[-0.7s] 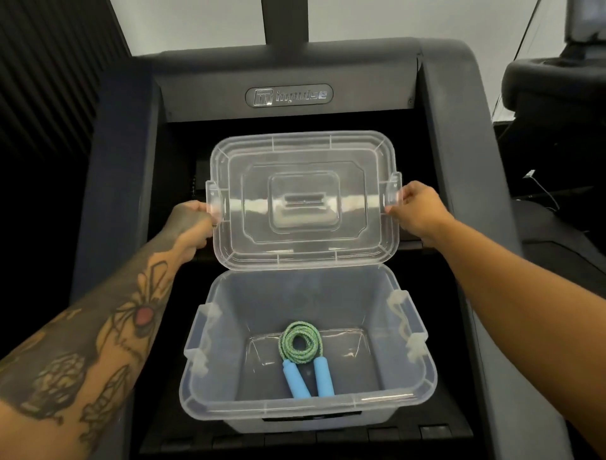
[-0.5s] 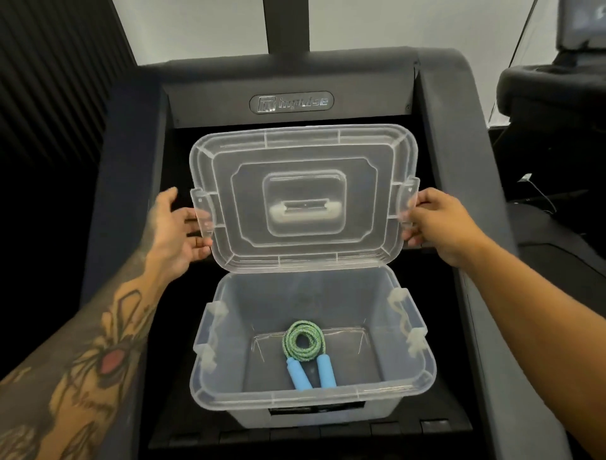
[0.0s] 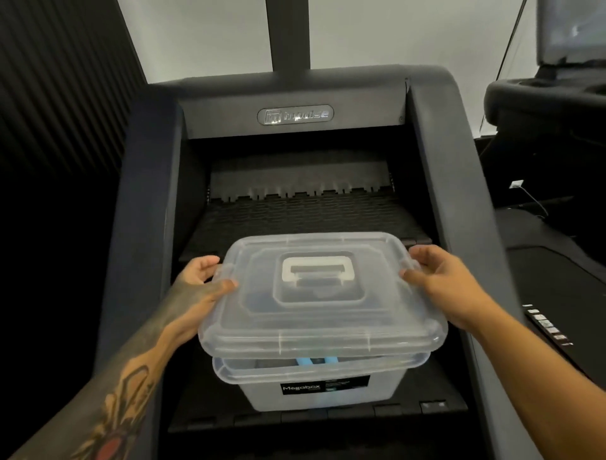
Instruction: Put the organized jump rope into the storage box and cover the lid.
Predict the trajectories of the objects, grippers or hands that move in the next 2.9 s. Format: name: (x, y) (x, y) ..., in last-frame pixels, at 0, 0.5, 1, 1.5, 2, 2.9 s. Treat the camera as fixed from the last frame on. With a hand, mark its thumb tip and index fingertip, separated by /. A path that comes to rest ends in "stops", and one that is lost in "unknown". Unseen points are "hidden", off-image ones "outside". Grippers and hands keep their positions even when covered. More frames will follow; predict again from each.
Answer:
clear plastic lid with white handle: (320, 289) (316, 309) stops
left hand: (236, 282)/(221, 257) (240, 301)/(225, 279) (247, 300)/(250, 310) (242, 301)/(239, 306) (241, 298)/(239, 302) (263, 292)/(249, 272)
right hand: (400, 271)/(402, 256) (392, 288)/(393, 263) (387, 289)/(399, 282) (386, 289)/(395, 285) (387, 289)/(394, 285) (387, 284)/(407, 286)

